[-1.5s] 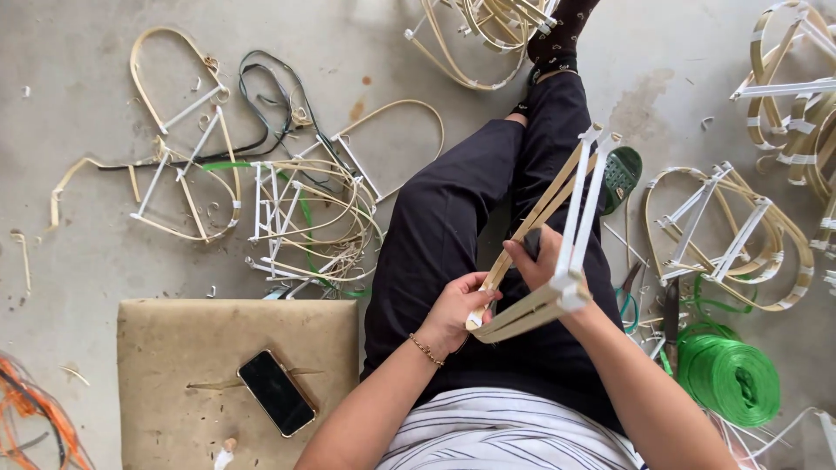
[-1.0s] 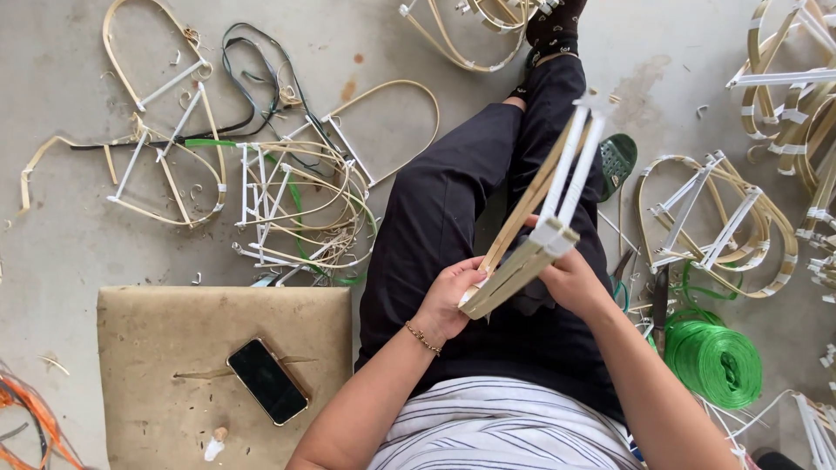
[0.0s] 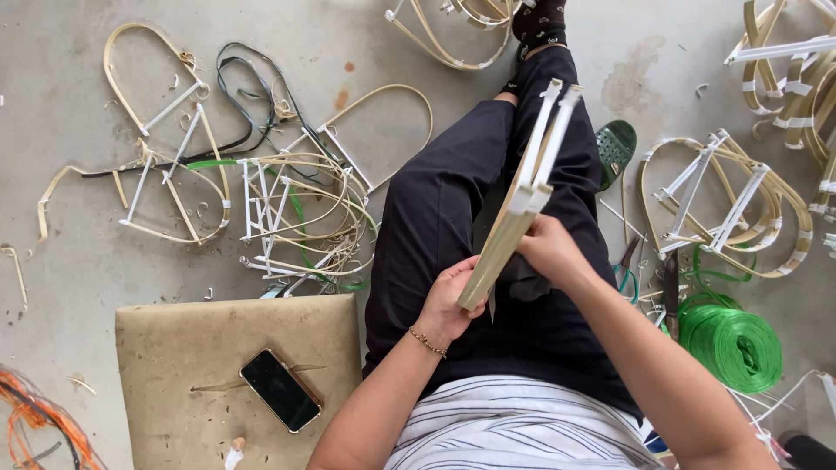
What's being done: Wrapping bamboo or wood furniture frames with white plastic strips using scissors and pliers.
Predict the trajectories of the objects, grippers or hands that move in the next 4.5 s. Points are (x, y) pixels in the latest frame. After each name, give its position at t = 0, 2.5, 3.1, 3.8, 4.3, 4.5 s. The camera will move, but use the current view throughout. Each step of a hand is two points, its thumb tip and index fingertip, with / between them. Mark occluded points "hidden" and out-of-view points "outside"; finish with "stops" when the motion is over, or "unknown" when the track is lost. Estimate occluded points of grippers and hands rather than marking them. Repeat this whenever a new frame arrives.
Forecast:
U-shaped bamboo frame with white crossbars: (516, 209) (471, 198) (455, 201) (475, 185) (520, 243) (508, 268)
dark gray cloth: (525, 279) hidden (671, 343) (676, 351) stops
left hand: (480, 270)/(497, 260) (443, 267)/(459, 250) (448, 266)/(461, 257) (413, 224)/(421, 214) (485, 277)/(534, 226) (487, 302)/(518, 248)
right hand: (506, 244)/(507, 240) (535, 216)/(534, 210) (706, 309)/(706, 307) (575, 247)/(564, 227) (560, 294)/(561, 247) (533, 283)/(526, 276)

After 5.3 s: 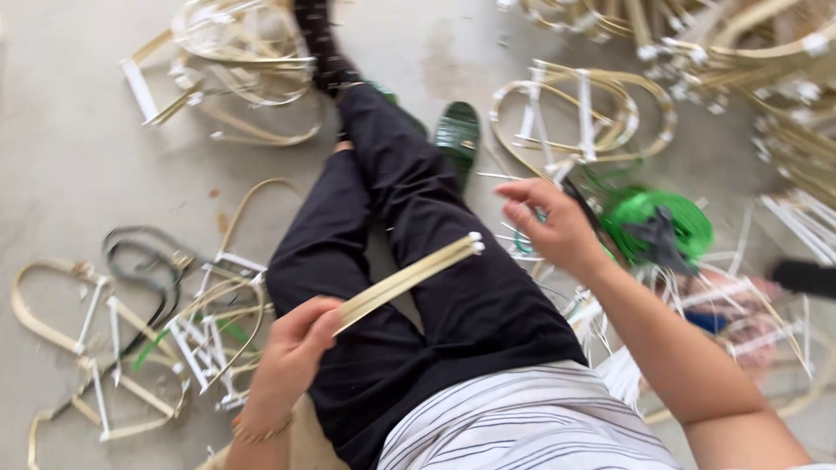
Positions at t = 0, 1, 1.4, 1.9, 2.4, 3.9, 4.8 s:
U-shaped bamboo frame with white crossbars: (398, 285) (374, 284) (340, 239) (383, 286) stops
teal-handled scissors: (525, 238) (525, 238) (525, 238) (525, 238) (525, 238) (544, 300) (526, 254)
single white plastic strip: hidden (580, 239) (561, 250) (527, 269) (355, 275) (380, 189) (381, 186)
bundle of white plastic strips: (611, 346) (611, 346) (611, 346) (611, 346) (565, 287) (574, 268) (574, 268)
left hand: (338, 315)/(350, 316) (302, 313)/(315, 310) (383, 324)/(375, 322) (497, 284)/(502, 288) (194, 236)/(199, 215) (428, 245)/(431, 245) (424, 252)/(432, 250)
right hand: (510, 213)/(502, 198) (561, 261)/(571, 256) (553, 252)/(558, 249) (553, 260)/(547, 258) (557, 268)/(557, 270) (530, 320)/(519, 277) (521, 273)/(523, 244)

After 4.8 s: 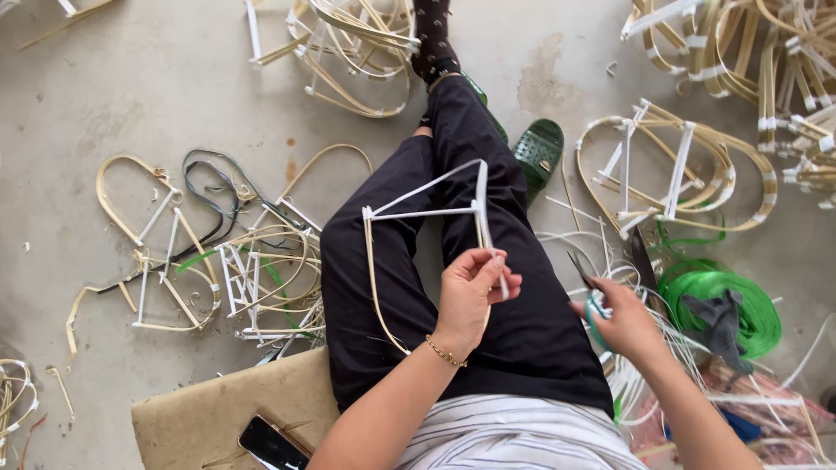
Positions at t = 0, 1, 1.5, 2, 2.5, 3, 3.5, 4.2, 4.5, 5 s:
U-shaped bamboo frame with white crossbars: (426, 274) (426, 274) (484, 246) (494, 290) (493, 300) (492, 300) (510, 309) (501, 304) (509, 316) (512, 317)
teal-handled scissors: (592, 298) (672, 383) stops
single white plastic strip: (481, 183) (447, 193) (637, 268) (631, 283) (544, 379) (593, 382) (567, 208) (482, 322) (567, 290) (513, 257)
left hand: (498, 259)/(505, 260) (385, 265)/(394, 261) (476, 295)/(469, 301) (456, 286)/(453, 305) (464, 295)/(474, 298) (468, 318)/(482, 294) (475, 330)/(475, 311) (474, 315)/(477, 298) (480, 343)/(488, 323) (474, 344)/(481, 322)
right hand: (580, 314)/(591, 287) (734, 261)/(725, 273) (629, 276)/(619, 266) (540, 309)/(543, 290) (484, 322)/(484, 327) (486, 320)/(491, 320) (470, 269)/(488, 275) (487, 360)/(474, 354) (498, 294)/(505, 304) (495, 243)/(505, 252)

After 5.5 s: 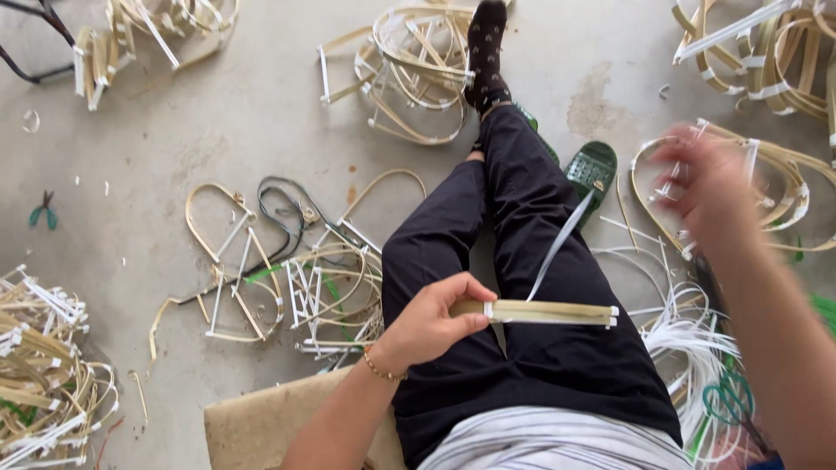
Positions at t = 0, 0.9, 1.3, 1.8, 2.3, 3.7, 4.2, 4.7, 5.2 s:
U-shaped bamboo frame with white crossbars: (536, 312) (536, 314) (527, 309) (523, 321) (521, 308) (509, 260) (502, 250) (501, 252) (417, 191)
single white plastic strip: (559, 243) (563, 194) (547, 238) (578, 258) (490, 209) (577, 200) (565, 225) (560, 219) (497, 328)
left hand: (486, 315)/(490, 300) (500, 333)/(502, 304) (481, 315)/(484, 302) (496, 343)/(493, 321) (456, 295)/(472, 276) (474, 294)/(499, 303) (483, 298)/(501, 295) (484, 298)/(502, 305) (446, 245)/(460, 243)
right hand: (686, 157)/(657, 161) (498, 251)/(511, 277) (511, 336)/(503, 328) (497, 282)/(505, 297) (505, 257)/(507, 267) (513, 273)/(505, 254) (505, 286)/(509, 276) (510, 331)/(492, 319) (570, 440)/(574, 437)

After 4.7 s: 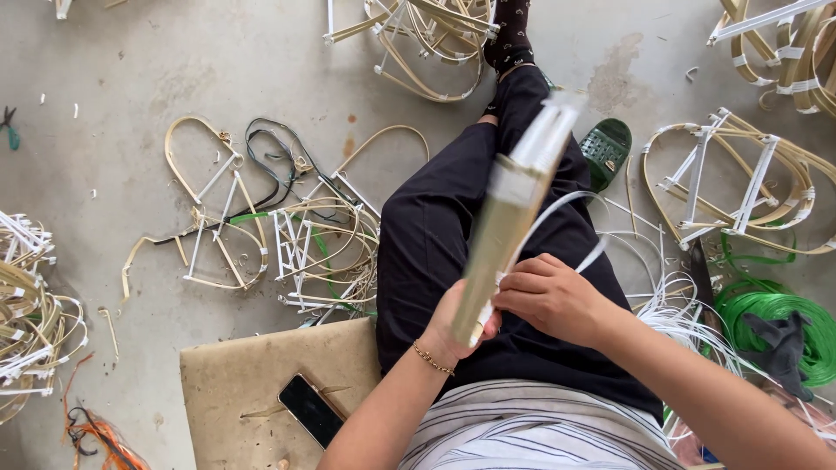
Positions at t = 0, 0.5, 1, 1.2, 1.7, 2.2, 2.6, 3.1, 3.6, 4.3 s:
U-shaped bamboo frame with white crossbars: (507, 228) (423, 156) (374, 147) (407, 168) (410, 177) (441, 181) (422, 190) (444, 222) (453, 223) (496, 252)
teal-handled scissors: hidden (699, 386) (699, 386) (699, 386) (699, 386) (701, 381) (673, 421) (603, 324) (586, 311) (652, 316)
single white plastic strip: (575, 198) (500, 308) (515, 305) (554, 280) (553, 315) (571, 357) (594, 344) (598, 373) (597, 361) hidden
left hand: (485, 274)/(502, 282) (449, 216)/(463, 215) (425, 204)/(438, 197) (445, 219)/(457, 219) (457, 232)/(464, 237) (501, 244)/(509, 251) (515, 252)/(520, 245) (530, 255)/(534, 262) (529, 260)/(530, 268) (510, 264)/(521, 261)
right hand: (510, 310)/(494, 297) (567, 426)/(570, 422) (622, 423)/(626, 423) (753, 327)/(744, 323) (710, 379)/(711, 380) (714, 378)/(701, 386) (672, 407)/(688, 396) (587, 344)/(591, 295) (570, 335)/(575, 286) (657, 340)/(664, 299)

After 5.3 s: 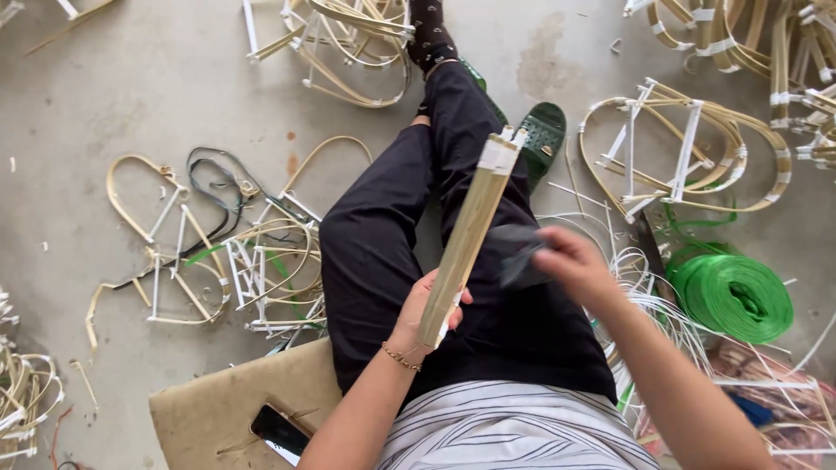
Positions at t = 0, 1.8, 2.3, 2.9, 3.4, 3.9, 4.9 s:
U-shaped bamboo frame with white crossbars: (470, 235) hidden hidden (479, 222) (504, 230) (480, 250) (480, 311)
dark gray cloth: (519, 256) hidden hidden (573, 252) (579, 271) (748, 300) (759, 337)

